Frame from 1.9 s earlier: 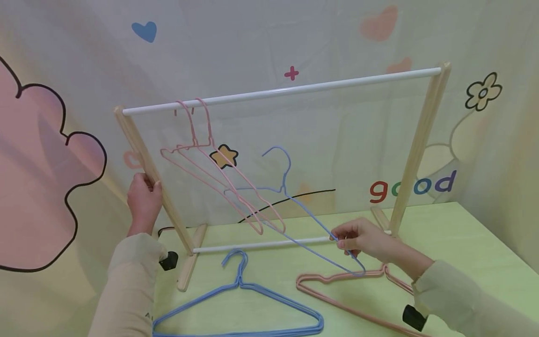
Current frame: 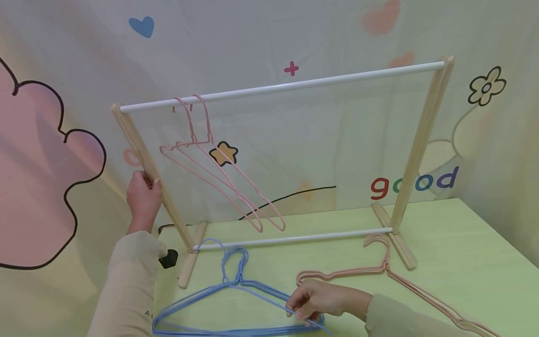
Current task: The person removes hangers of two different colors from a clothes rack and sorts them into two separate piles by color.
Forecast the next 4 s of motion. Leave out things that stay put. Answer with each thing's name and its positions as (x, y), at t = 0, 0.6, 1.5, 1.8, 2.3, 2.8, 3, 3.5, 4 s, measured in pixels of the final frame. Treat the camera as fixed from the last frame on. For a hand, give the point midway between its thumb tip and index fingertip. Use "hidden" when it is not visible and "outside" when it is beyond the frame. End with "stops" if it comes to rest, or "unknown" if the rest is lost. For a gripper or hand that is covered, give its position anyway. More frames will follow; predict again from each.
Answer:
right hand: (295, 307) (287, 303) (292, 292) (292, 290) (289, 257) (287, 211) (284, 201) (264, 184) (252, 181)

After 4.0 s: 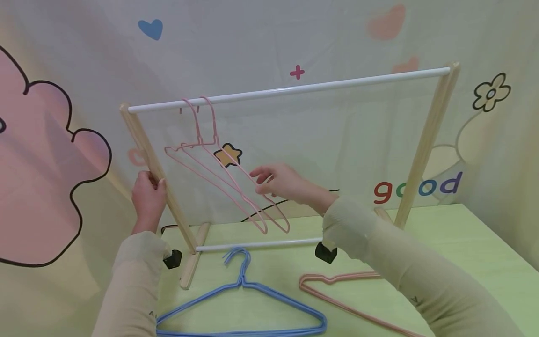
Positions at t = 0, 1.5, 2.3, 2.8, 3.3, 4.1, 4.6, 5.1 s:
pink wire hanger: (230, 174) (260, 163) (294, 157) (316, 176) (339, 198) (364, 245) (385, 271) (397, 281)
right hand: (257, 183) (302, 175) (341, 169) (366, 181) (387, 204) (408, 244) (426, 267) (439, 281)

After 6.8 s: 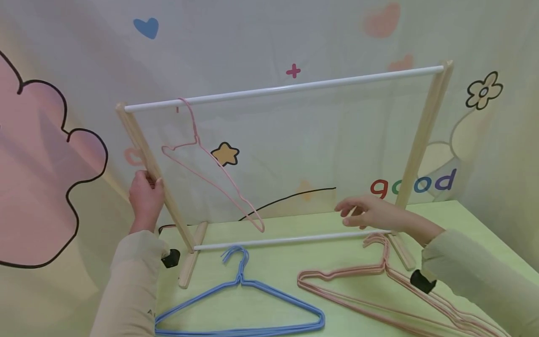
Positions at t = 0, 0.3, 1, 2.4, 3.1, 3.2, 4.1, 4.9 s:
pink wire hanger: (209, 173) (209, 173) (209, 173) (209, 165) (232, 178) (236, 177) (279, 185) (316, 212)
right hand: (338, 214) (309, 202) (268, 184) (234, 180) (266, 190) (271, 189) (322, 197) (355, 217)

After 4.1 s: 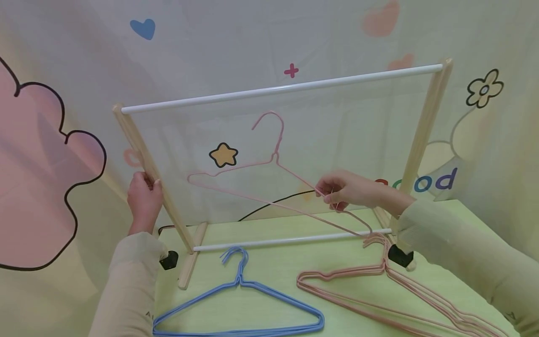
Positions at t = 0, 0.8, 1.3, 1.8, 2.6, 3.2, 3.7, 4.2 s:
pink wire hanger: (277, 185) (315, 212) (337, 230) (357, 252) (382, 276) (393, 291) (396, 297) (396, 298)
right hand: (320, 198) (354, 217) (374, 235) (395, 252) (417, 274) (429, 284) stops

